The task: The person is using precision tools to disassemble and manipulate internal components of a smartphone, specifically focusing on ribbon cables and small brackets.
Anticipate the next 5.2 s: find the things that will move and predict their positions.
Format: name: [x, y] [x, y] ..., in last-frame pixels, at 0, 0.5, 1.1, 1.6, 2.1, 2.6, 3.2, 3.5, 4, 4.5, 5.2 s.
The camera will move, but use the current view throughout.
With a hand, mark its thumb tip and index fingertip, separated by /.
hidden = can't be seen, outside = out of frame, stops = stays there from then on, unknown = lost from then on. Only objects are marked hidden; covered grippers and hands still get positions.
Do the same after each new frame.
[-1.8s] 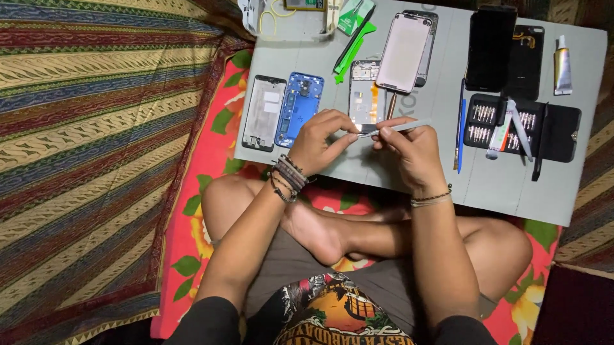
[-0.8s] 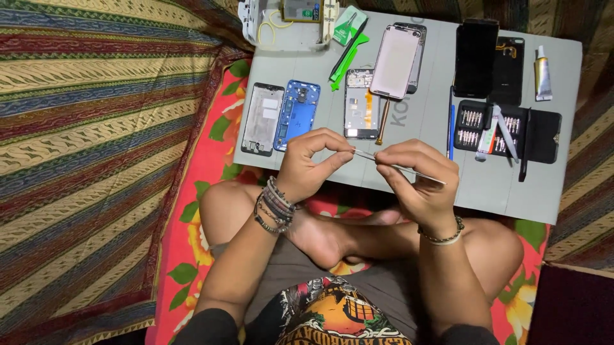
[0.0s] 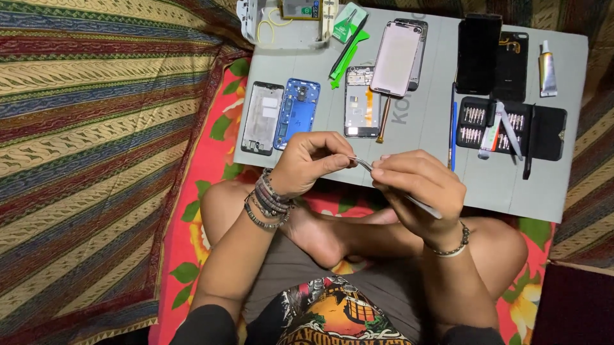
curved metal tweezers: [399, 191] [394, 191] [405, 179] [413, 168] [410, 162] [415, 154] [367, 144] [363, 141] [363, 142] [364, 142] [379, 138]
left hand: [349, 160]/[352, 160] [351, 160]/[352, 156] [353, 162]/[352, 161] [355, 162]/[358, 161] [358, 162]/[359, 158] [342, 149]/[345, 132] [341, 138]/[337, 129] [342, 139]/[338, 129] [341, 141]/[338, 130] [341, 140]/[338, 131] [341, 140]/[342, 126]
right hand: [374, 176]/[372, 174] [372, 174]/[369, 173] [381, 173]/[382, 169] [391, 167]/[391, 165] [394, 164]/[392, 159] [395, 152]/[396, 148] [352, 133]/[350, 130] [350, 134]/[348, 131] [351, 134]/[348, 131] [352, 136]/[350, 131] [367, 129]/[367, 127]

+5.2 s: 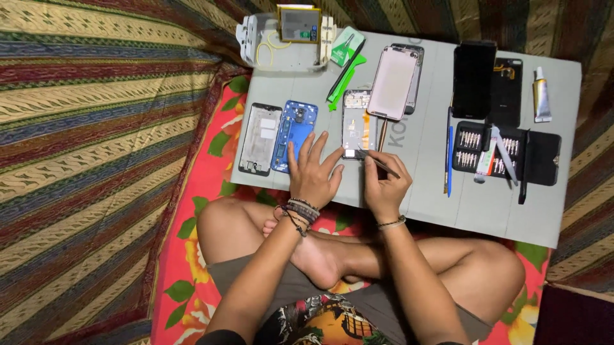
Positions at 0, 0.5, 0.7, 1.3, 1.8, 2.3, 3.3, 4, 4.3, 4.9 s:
curved metal tweezers: [380, 164] [407, 187] [418, 203] [416, 166] hidden hidden [403, 175] stops
gold-capped precision screwdriver: [382, 137] [382, 137] [382, 137] [382, 137] [382, 137] [392, 146] [366, 140] [365, 141] [364, 141] [357, 141]
right hand: [368, 155]/[368, 153] [392, 170]/[392, 166] [406, 180]/[407, 175] [393, 171]/[411, 148] [377, 173]/[380, 143] [400, 159]/[388, 146] [358, 147]/[363, 139] [355, 147]/[359, 138] [356, 147]/[358, 139] [350, 145]/[355, 139]

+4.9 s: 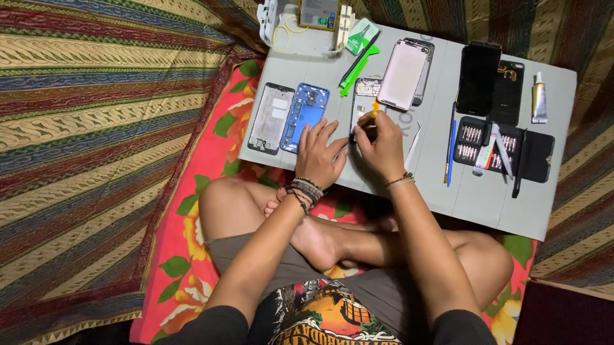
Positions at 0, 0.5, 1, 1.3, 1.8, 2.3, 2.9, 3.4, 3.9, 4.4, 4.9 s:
gold-capped precision screwdriver: [365, 125] [359, 118] [360, 114] [356, 125] [355, 122] [358, 129] hidden hidden hidden hidden [408, 131]
right hand: [358, 127]/[363, 121] [356, 122]/[359, 90] [357, 118]/[353, 99] [350, 122]/[355, 104] [355, 125]/[352, 110] [364, 127]/[362, 121] [358, 126]/[365, 120] [359, 130]/[366, 116] [362, 126]/[361, 121] [351, 127]/[357, 120] [409, 129]/[412, 128]

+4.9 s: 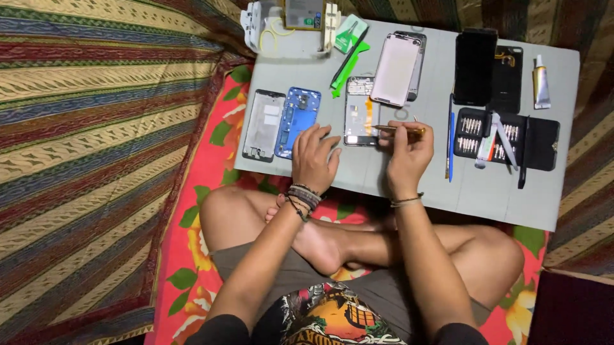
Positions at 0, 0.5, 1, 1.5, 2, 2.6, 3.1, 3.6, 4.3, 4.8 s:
gold-capped precision screwdriver: [399, 129] [379, 131] [372, 135] [372, 135] [369, 134] [355, 134] [364, 136] [379, 135] [369, 137] [359, 136]
right hand: [401, 126]/[405, 124] [383, 130]/[409, 105] [379, 131]/[401, 106] [378, 131]/[400, 105] [376, 132]/[395, 107] [358, 131]/[354, 112] [371, 134]/[378, 105] [383, 135]/[402, 114] [373, 136]/[384, 115] [365, 135]/[357, 108]

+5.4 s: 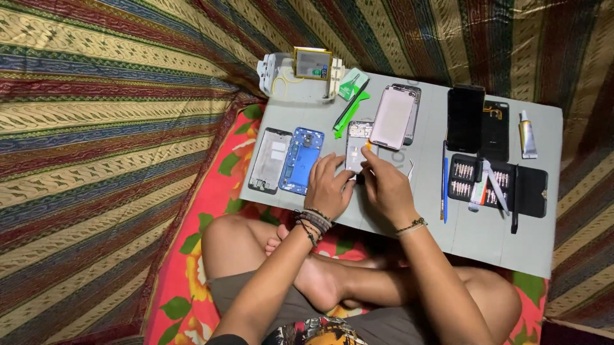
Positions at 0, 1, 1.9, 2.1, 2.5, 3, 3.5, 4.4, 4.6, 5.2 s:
gold-capped precision screwdriver: [363, 169] hidden hidden hidden hidden [402, 179] [392, 177] [391, 176] [387, 181] [377, 164]
left hand: [354, 180]/[351, 174] [353, 179]/[353, 173] [353, 179]/[351, 174] [351, 180]/[350, 174] [353, 179]/[351, 173] [358, 181]/[355, 171] [363, 181]/[363, 173] [363, 180]/[363, 173] [363, 180]/[363, 172] [365, 182]/[370, 171]
right hand: [368, 170]/[363, 147] [375, 164]/[375, 164] [366, 168]/[371, 161] [362, 167]/[373, 159] [368, 169]/[371, 163] [397, 174]/[398, 169] [398, 170]/[392, 173] [396, 170]/[390, 175] [386, 176]/[384, 181] [366, 167]/[382, 171]

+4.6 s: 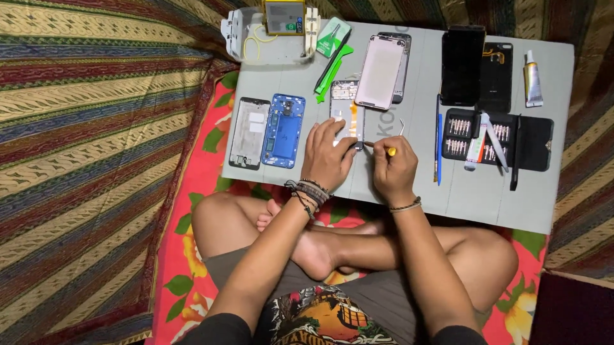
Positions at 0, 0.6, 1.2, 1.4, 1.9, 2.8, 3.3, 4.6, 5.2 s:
gold-capped precision screwdriver: [379, 148] [368, 130] [373, 135] [371, 130] [373, 131] [374, 133] [370, 132] [366, 141] [366, 141]
left hand: [355, 149]/[354, 139] [358, 150]/[362, 138] [365, 150]/[365, 141] [363, 143]/[363, 140] [360, 143]/[365, 138] [355, 147]/[361, 143] [356, 156]/[355, 143] [343, 166]/[341, 148] [342, 167]/[341, 148]
right hand: [378, 143]/[377, 148] [356, 134]/[373, 137] [362, 137]/[370, 137] [372, 135]/[372, 131] [367, 137]/[371, 133] [362, 137]/[368, 130] [370, 140]/[370, 139] [359, 141]/[359, 138] [358, 140]/[358, 138]

